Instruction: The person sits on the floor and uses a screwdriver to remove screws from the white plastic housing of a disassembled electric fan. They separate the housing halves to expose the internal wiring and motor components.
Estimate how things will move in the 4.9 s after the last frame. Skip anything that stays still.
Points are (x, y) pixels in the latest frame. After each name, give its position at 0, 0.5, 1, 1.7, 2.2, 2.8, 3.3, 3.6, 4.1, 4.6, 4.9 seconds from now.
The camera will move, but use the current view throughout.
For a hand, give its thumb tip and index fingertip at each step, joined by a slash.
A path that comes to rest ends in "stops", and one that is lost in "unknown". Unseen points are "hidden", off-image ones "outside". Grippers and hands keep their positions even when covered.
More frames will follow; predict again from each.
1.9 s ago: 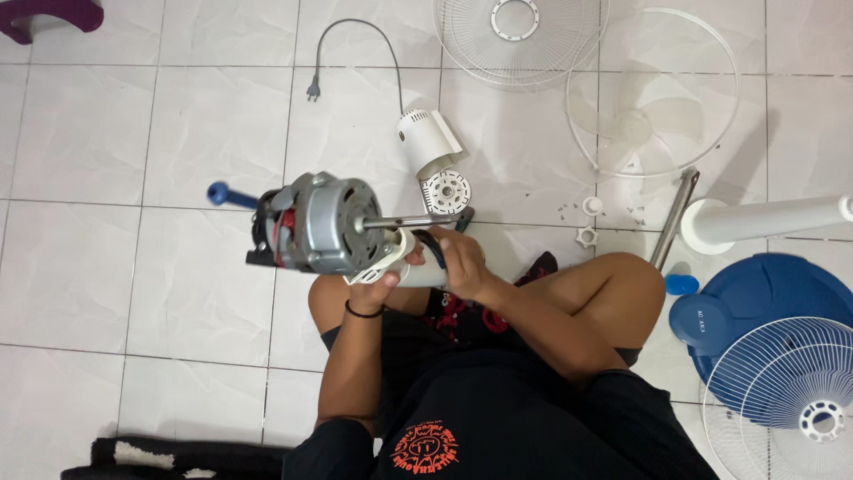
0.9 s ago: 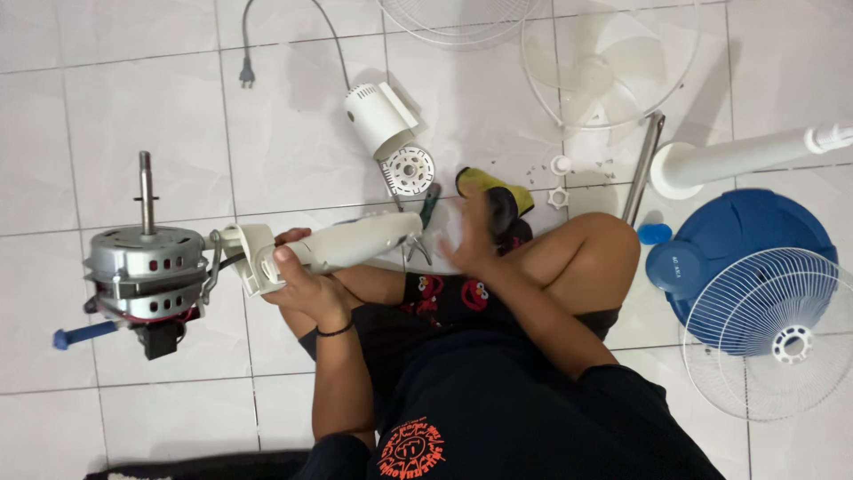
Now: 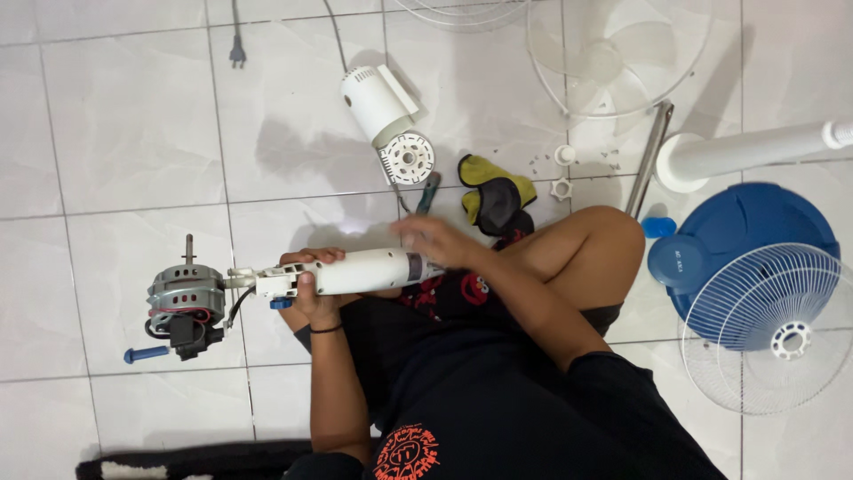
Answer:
fan motor with white neck housing: (296, 280) (274, 281) (292, 279) (294, 281) (289, 283) (310, 301) (314, 291) (313, 283) (307, 264) (299, 259) (306, 256)
green-handled screwdriver: (426, 197) (431, 215) (501, 225) (417, 309) (402, 310) (416, 289) (402, 289) (400, 289) (400, 274) (386, 281) (390, 278)
left hand: (309, 273)/(309, 260) (283, 305)/(309, 259) (277, 290)/(319, 258) (291, 303)/(329, 263) (313, 305)/(336, 264) (361, 290)/(354, 276) (361, 279)/(354, 265) (355, 278)/(350, 263) (351, 263)/(348, 249) (323, 276)/(339, 248) (321, 276)/(342, 247)
right hand: (404, 244)/(390, 229) (442, 208)/(434, 203) (507, 237)/(509, 215) (442, 319)/(436, 292) (420, 318)/(416, 293) (432, 286)/(421, 280) (424, 296)/(408, 275) (430, 275)/(431, 260) (424, 284)/(425, 264) (412, 291)/(413, 277) (415, 288)/(418, 253)

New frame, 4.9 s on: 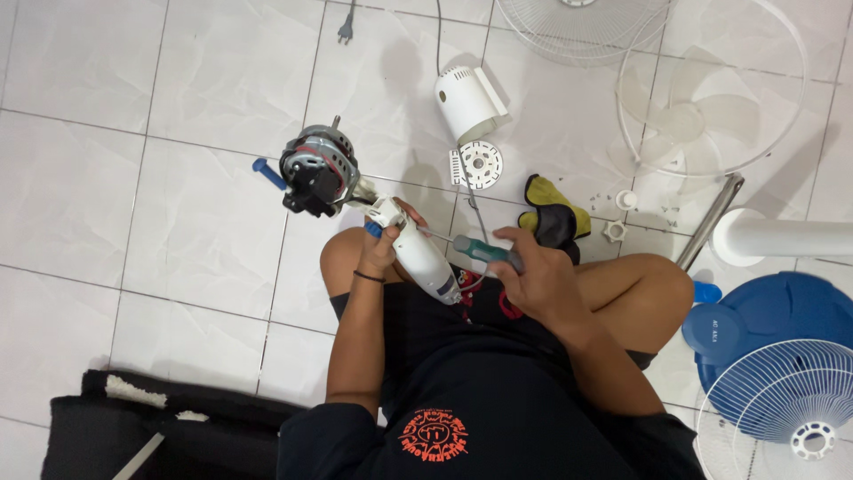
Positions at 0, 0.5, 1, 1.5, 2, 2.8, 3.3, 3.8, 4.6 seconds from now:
green-handled screwdriver: (469, 247) (468, 240) (478, 239) (474, 246) (475, 246) (476, 260) (565, 203) (568, 181) (587, 191)
left hand: (394, 233)/(413, 216) (396, 225)/(413, 210) (402, 228)/(419, 209) (394, 233)/(410, 210) (390, 231)/(411, 211) (379, 232)/(407, 215) (388, 225)/(404, 211) (386, 225)/(404, 212) (388, 217)/(405, 206)
right hand: (485, 265)/(498, 232) (482, 252)/(500, 222) (490, 247)/(518, 218) (489, 274)/(504, 240) (488, 266)/(517, 229) (490, 284)/(509, 277) (588, 213)/(608, 208) (591, 180)/(594, 183) (534, 163)/(544, 148)

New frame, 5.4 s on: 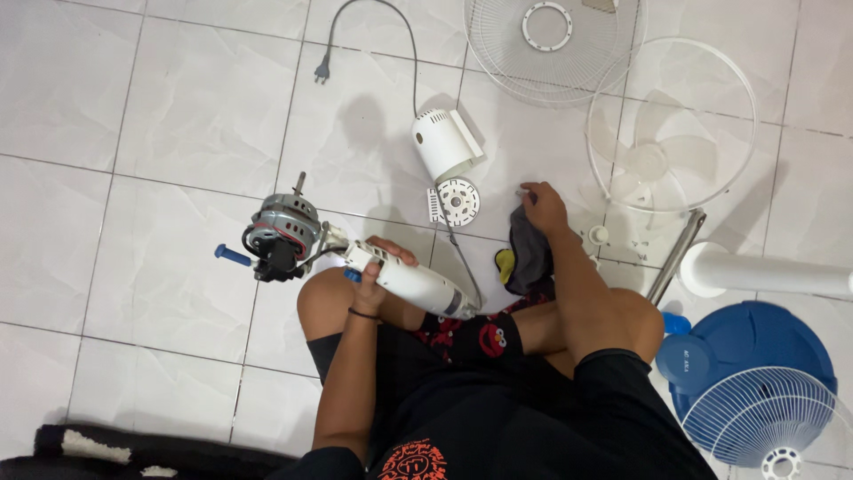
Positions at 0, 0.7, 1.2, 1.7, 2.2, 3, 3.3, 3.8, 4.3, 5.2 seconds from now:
fan motor with white neck housing: (363, 257) (371, 245) (372, 248) (348, 251) (351, 249) (370, 235) (375, 247) (341, 270) (348, 268) (386, 327)
green-handled screwdriver: (555, 238) (544, 247) (542, 233) (523, 242) (661, 265) (714, 422) (550, 341) (463, 354) (439, 340) (464, 368)
yellow and grey cloth: (525, 249) (517, 266) (517, 266) (519, 255) (617, 257) (635, 442) (641, 455) (641, 455) (641, 455) hidden
left hand: (375, 268)/(392, 253) (386, 250)/(401, 237) (386, 252)/(402, 239) (360, 254)/(378, 240) (362, 255)/(380, 239) (382, 240)/(401, 225) (382, 263)/(408, 240) (338, 293)/(383, 263) (367, 286)/(387, 254) (413, 328)/(413, 318)
right hand: (524, 197)/(523, 187) (541, 260)/(549, 242) (531, 249)/(547, 235) (501, 265)/(532, 251) (642, 275)/(646, 272) (695, 426)/(711, 417) (551, 358)/(563, 327) (469, 375)/(469, 345) (449, 358)/(449, 331) (472, 376)/(466, 360)

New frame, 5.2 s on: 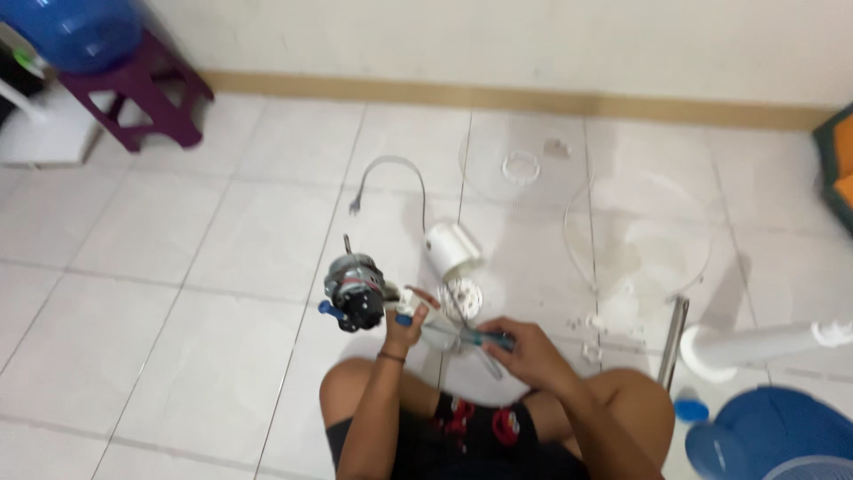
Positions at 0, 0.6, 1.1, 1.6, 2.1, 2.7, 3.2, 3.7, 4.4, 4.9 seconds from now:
fan motor with white neck housing: (400, 307) (412, 320) (412, 273) (406, 209) (407, 203) (408, 200) (407, 202) (405, 206) stops
green-handled screwdriver: (477, 337) (485, 355) (494, 313) (498, 264) (487, 268) (489, 273) (489, 276) (487, 276) (482, 289) (486, 271)
left hand: (426, 306)/(425, 298) (438, 322)/(440, 321) (439, 273)/(442, 276) (409, 236)/(443, 204) (383, 210)/(441, 207) (382, 209)/(441, 206) (382, 215)/(440, 208) (375, 219)/(438, 211) (373, 225)/(438, 215) (370, 217)/(433, 211)
right hand: (486, 344)/(479, 329) (506, 338)/(504, 372) (504, 326)/(505, 308) (523, 260)/(534, 270) (503, 286)/(512, 257) (499, 294)/(512, 272) (502, 297)/(510, 275) (503, 297)/(508, 278) (493, 312)/(511, 291) (502, 288)/(524, 259)

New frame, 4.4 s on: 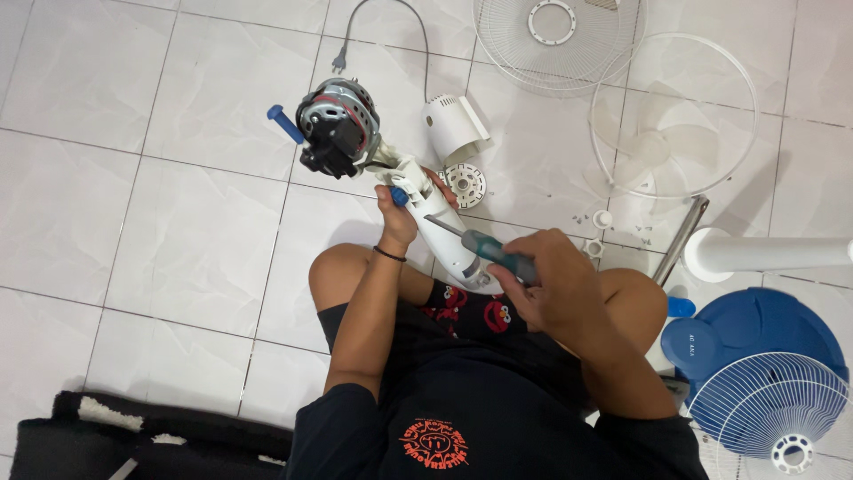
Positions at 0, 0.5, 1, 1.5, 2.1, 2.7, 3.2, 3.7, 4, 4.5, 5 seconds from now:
fan motor with white neck housing: (405, 179) (404, 177) (404, 178) (403, 180) (400, 182) (401, 179) (401, 178) (393, 182) (383, 185) stops
green-handled screwdriver: (480, 244) (486, 220) (482, 221) (492, 197) (494, 208) (506, 184) (511, 176) (594, 139) (576, 173) (544, 183) (528, 198)
left hand: (372, 189)/(437, 184) (369, 183)/(433, 181) (371, 187)/(432, 182) (368, 186)/(431, 183) (365, 189)/(430, 183) (365, 189)/(428, 184) (367, 188)/(429, 184) (359, 193)/(418, 184) (352, 196)/(409, 183) stops
right hand: (491, 268)/(509, 245) (499, 247)/(523, 216) (507, 256)/(528, 221) (501, 254)/(530, 212) (494, 251)/(514, 216) (500, 251)/(525, 207) (507, 241)/(527, 219) (596, 221)/(622, 205) (581, 202)/(590, 197) (547, 214)/(555, 212) (519, 213)/(527, 200)

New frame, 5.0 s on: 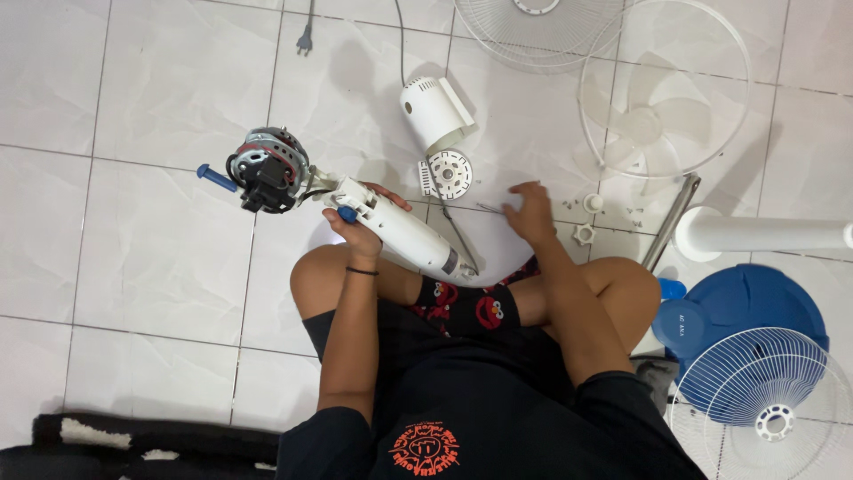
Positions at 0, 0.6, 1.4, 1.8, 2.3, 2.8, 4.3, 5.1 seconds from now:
fan motor with white neck housing: (355, 200) (353, 198) (354, 197) (353, 183) (352, 203) (374, 205) (385, 209) (393, 207)
green-handled screwdriver: (496, 211) (496, 211) (496, 211) (496, 211) (496, 211) (498, 227) (520, 176) (471, 191)
left hand: (322, 216)/(379, 194) (320, 215)/(379, 193) (312, 209)/(388, 197) (391, 212)/(401, 192) (394, 214)/(388, 203) (409, 213)/(406, 204) (412, 225)/(426, 204) (424, 206)/(431, 198)
right hand: (505, 207)/(513, 193) (479, 194)/(483, 195) (426, 297)/(435, 237) (415, 274)/(427, 227) (484, 248)/(491, 226) (548, 244)/(543, 224) (579, 184)/(575, 192) (529, 222)/(537, 213)

